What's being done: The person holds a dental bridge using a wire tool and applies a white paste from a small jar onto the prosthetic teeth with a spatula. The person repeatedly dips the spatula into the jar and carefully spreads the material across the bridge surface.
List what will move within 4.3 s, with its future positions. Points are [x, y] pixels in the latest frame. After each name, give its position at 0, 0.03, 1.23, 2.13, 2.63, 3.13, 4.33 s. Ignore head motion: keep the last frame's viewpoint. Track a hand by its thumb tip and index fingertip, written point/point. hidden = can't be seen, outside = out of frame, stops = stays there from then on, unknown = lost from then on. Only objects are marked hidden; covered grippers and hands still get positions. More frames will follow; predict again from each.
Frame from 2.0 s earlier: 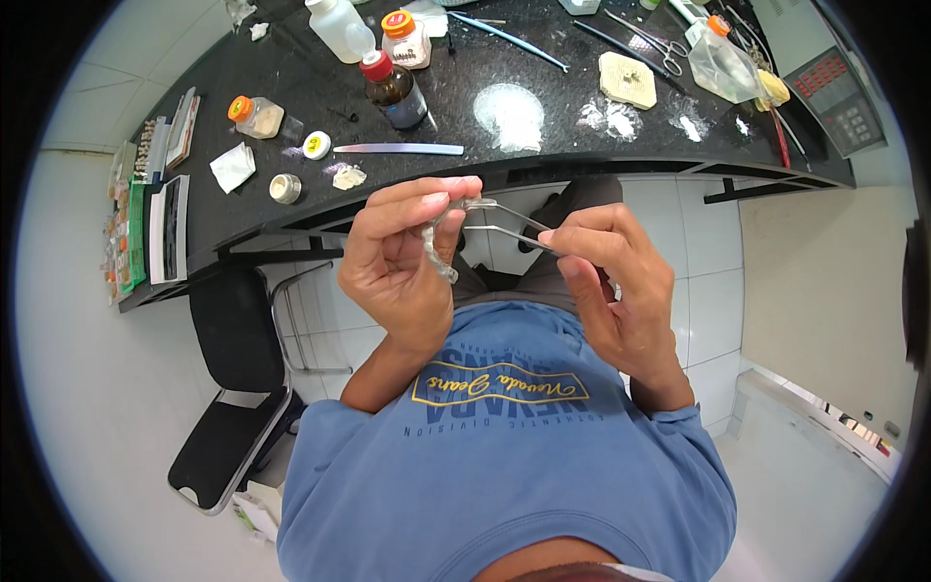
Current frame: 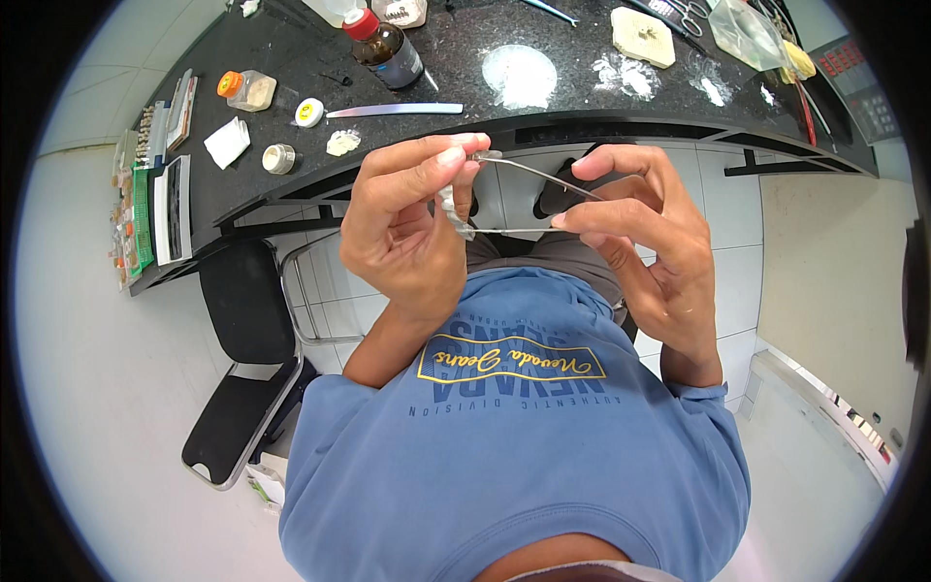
arched metal dental bridge: [448, 189] [449, 189] [437, 183] [503, 120] [443, 172] [422, 187] [484, 149]
metal tweezers: [570, 208] [571, 208] [558, 223] [553, 178] [538, 218] [534, 242] [562, 212]
left hand: [467, 168]/[457, 153] [467, 168]/[458, 152] [460, 160]/[441, 139] [465, 124]/[461, 91] [453, 142]/[454, 115] [466, 160]/[464, 137] [458, 194]/[467, 167]
right hand: [592, 228]/[573, 220] [593, 228]/[573, 220] [570, 244]/[565, 193] [563, 196]/[545, 146] [558, 215]/[533, 194] [552, 239]/[536, 199] [558, 237]/[561, 225]

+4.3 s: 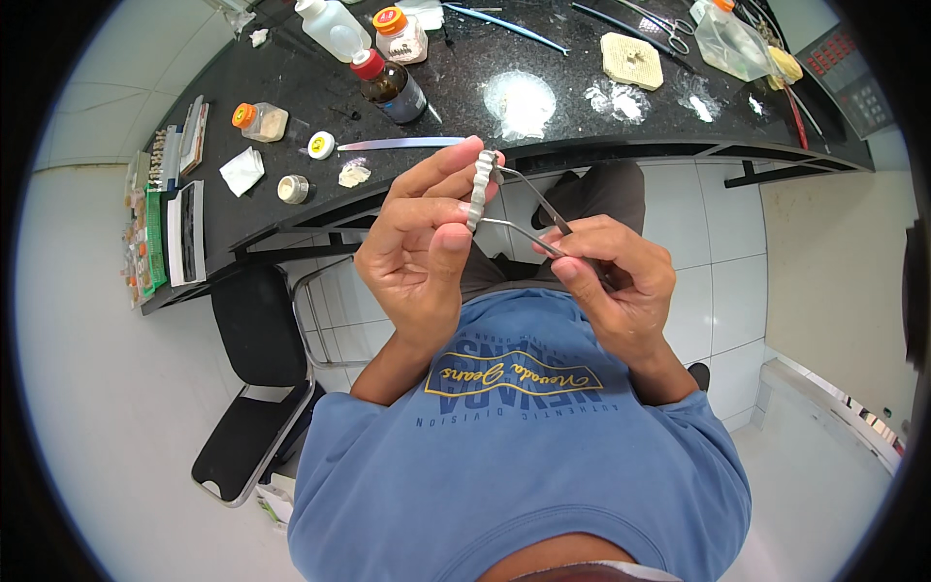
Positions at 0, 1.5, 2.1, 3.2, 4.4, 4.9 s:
arched metal dental bridge: [482, 183] [354, 222] [348, 202] [227, 159] [318, 197] [324, 194]
metal tweezers: [557, 237] [451, 292] [432, 281] [264, 247] [327, 242] [330, 245]
light blue dental spatula: [508, 26] [480, 19] outside outside [486, 7] [463, 8]
left hand: [460, 226]/[468, 200] [398, 275]/[426, 254] [374, 246]/[400, 241] [264, 202]/[272, 183] [339, 243]/[342, 212] [341, 243]/[345, 210]
right hand: [553, 260]/[556, 249] [498, 18]/[495, 7] outside outside [477, 8]/[488, 3] [467, 12]/[477, 3]

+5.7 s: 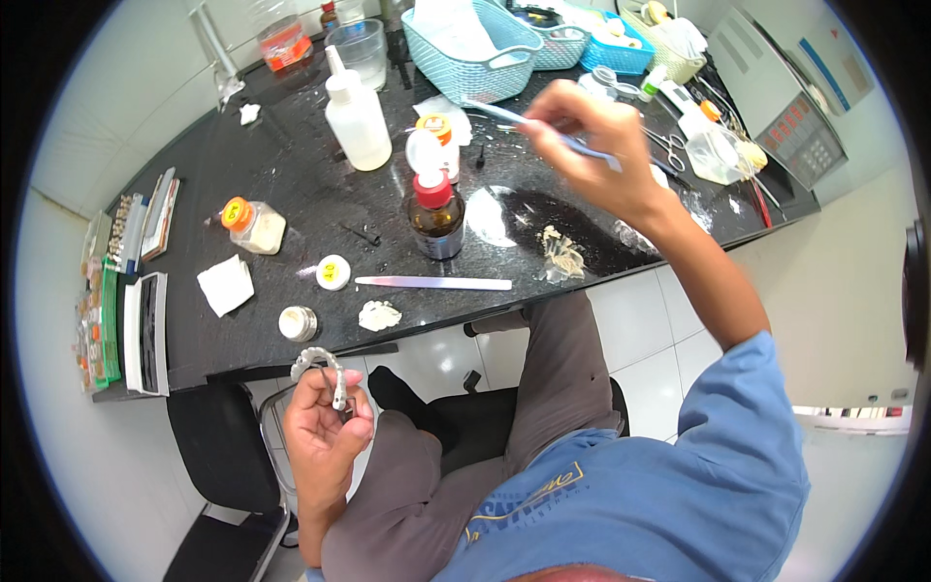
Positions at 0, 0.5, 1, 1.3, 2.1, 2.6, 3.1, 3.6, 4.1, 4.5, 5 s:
arched metal dental bridge: [320, 354] [313, 369] [334, 336] [326, 359] [329, 360] [338, 326] [327, 305] [328, 305] [318, 308] [322, 306] [333, 301]
metal tweezers: [343, 410] [336, 402] [352, 406] [344, 402] [350, 389] [347, 374] [335, 365] [334, 366] [329, 373] [328, 376] [336, 373]
light blue dental spatula: [541, 131] [490, 398] [466, 320] [461, 328] [458, 328] [457, 313] [420, 326] [414, 323] [443, 317] [460, 326] [421, 322]
left hand: [366, 417]/[351, 373] [372, 403]/[374, 382] [345, 396]/[364, 364] [331, 388]/[353, 366] [356, 401]/[352, 354] [340, 376]/[361, 357] [348, 356]/[354, 352] [350, 360]/[357, 353] [349, 365]/[345, 356] [351, 362]/[344, 351] [356, 358]/[351, 344]
right hand: [536, 129]/[538, 120] [519, 403]/[508, 393] [462, 322]/[454, 311] [463, 330]/[452, 322] [461, 328]/[447, 321] [465, 327]/[457, 312] [431, 342]/[428, 325] [424, 341]/[419, 324] [458, 331]/[454, 313] [468, 329]/[458, 318] [435, 335]/[431, 321]

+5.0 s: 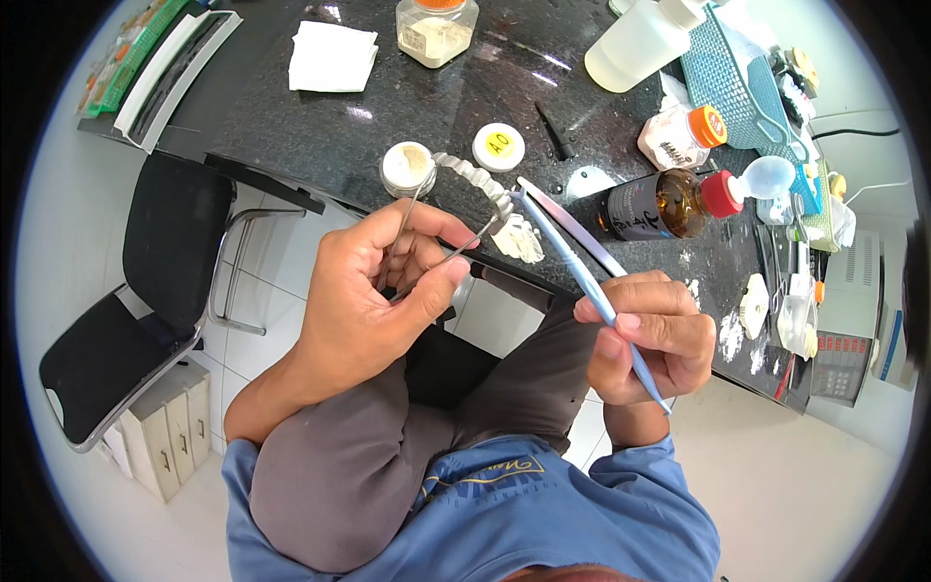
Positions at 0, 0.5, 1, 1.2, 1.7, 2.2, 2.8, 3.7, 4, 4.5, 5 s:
light blue dental spatula: [596, 295] [595, 294] [593, 294] [591, 294] [615, 292] [597, 312] [600, 291] [597, 290] [595, 294] [604, 286] [603, 315]
right hand: [590, 315]/[625, 311] [584, 314]/[618, 312] [594, 319]/[625, 310] [586, 315]/[617, 308] [609, 317]/[640, 313] [591, 315]/[613, 311] [592, 306]/[627, 297] [592, 308]/[622, 301] [593, 309]/[624, 305] [596, 306]/[629, 296] [599, 317]/[621, 315]

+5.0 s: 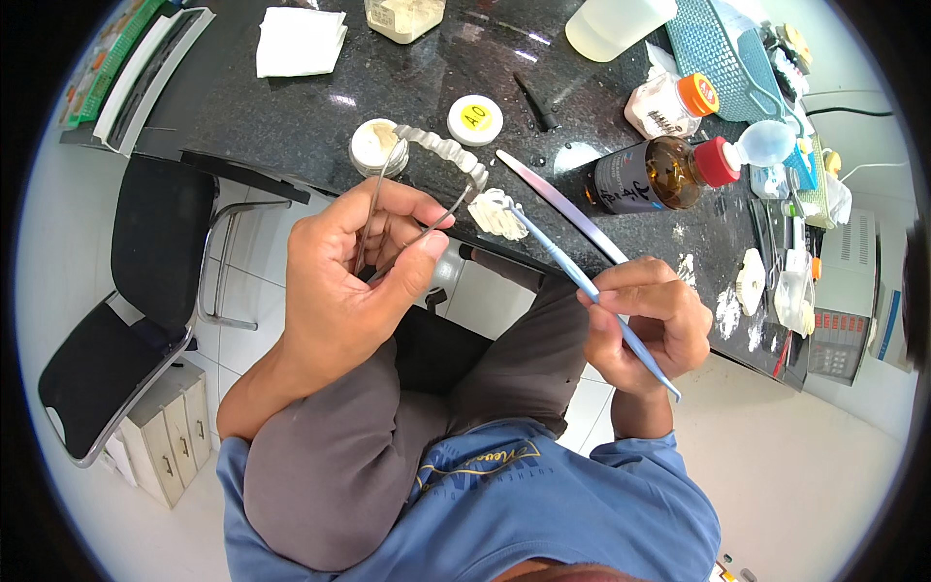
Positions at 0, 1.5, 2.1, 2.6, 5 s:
light blue dental spatula: [594, 294] [588, 269] [597, 294] [600, 270] [592, 271]
right hand: [590, 295]/[613, 293] [581, 289]/[616, 283] [591, 294]/[615, 290] [599, 293]/[634, 287] [587, 291]/[617, 288]

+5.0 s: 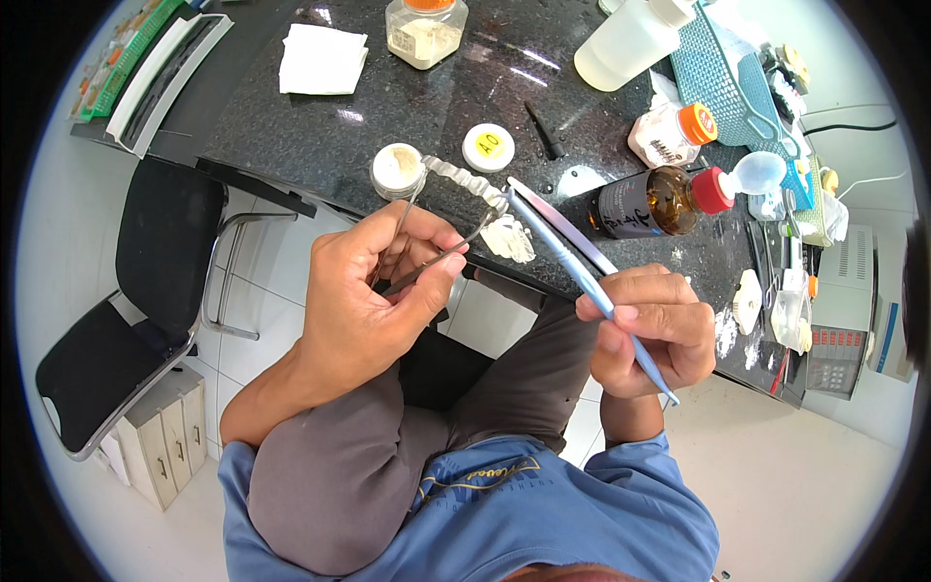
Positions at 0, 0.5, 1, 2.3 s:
light blue dental spatula: [595, 292] [593, 292] [626, 298] [589, 290]
right hand: [590, 311]/[618, 308] [591, 305]/[621, 298] [617, 312]/[642, 306] [585, 300]/[617, 297]

